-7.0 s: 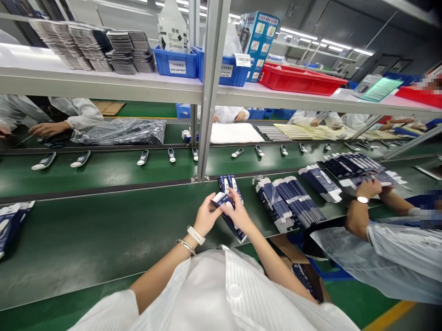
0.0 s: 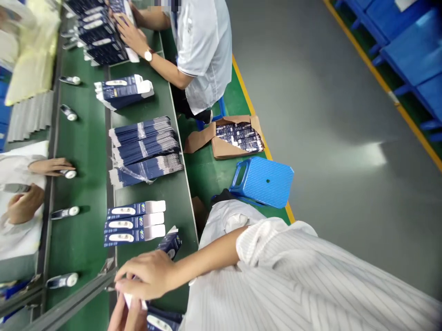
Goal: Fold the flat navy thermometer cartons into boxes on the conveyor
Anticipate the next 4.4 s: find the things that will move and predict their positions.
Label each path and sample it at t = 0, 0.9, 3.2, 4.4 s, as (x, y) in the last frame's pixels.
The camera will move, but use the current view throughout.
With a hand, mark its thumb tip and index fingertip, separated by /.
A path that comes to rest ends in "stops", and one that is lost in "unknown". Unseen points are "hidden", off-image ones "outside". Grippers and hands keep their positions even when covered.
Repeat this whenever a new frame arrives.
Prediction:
navy thermometer carton: (157, 260) outside (254, 289) (125, 243)
left hand: (145, 287)/(129, 277) outside (279, 289)/(250, 282) (124, 249)/(132, 240)
right hand: (118, 285)/(119, 278) outside (240, 299)/(225, 280) (207, 182)/(210, 182)

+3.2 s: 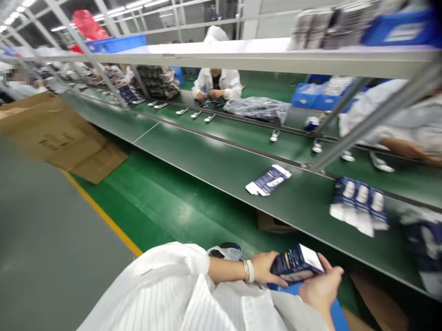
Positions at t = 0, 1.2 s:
navy thermometer carton: (297, 264) (356, 185)
left hand: (291, 289)/(281, 255) (359, 186)/(348, 188)
right hand: (338, 267)/(316, 248) (396, 301)/(386, 300)

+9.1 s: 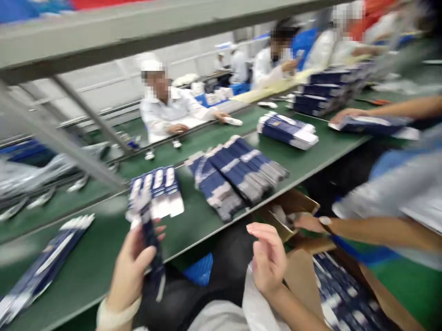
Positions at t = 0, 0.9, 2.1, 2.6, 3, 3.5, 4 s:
navy thermometer carton: (149, 239) (94, 245) (36, 256) (15, 286) (11, 292) (29, 261) (49, 251)
left hand: (155, 244)/(154, 223) (99, 254)/(110, 261) (14, 292)/(56, 234) (37, 286)/(29, 265) outside/(38, 295) (63, 263)/(41, 248) (74, 244)/(64, 234)
right hand: (250, 243)/(247, 234) (72, 236)/(90, 224) (38, 253)/(46, 216) (17, 278)/(46, 214) (8, 279)/(37, 210) (22, 247)/(23, 203) (44, 227)/(43, 186)

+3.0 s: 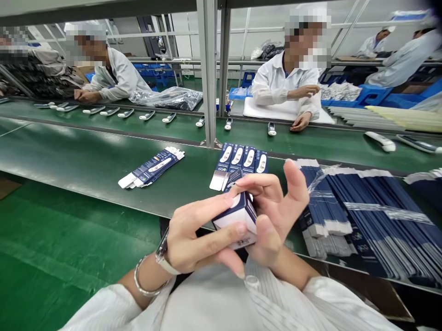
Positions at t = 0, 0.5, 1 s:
navy thermometer carton: (236, 219) (262, 207) (276, 208)
left hand: (240, 272)/(243, 232) (254, 214)/(262, 197) (272, 207)/(279, 196)
right hand: (264, 220)/(292, 164) (304, 208)/(291, 152) (334, 203)/(324, 146)

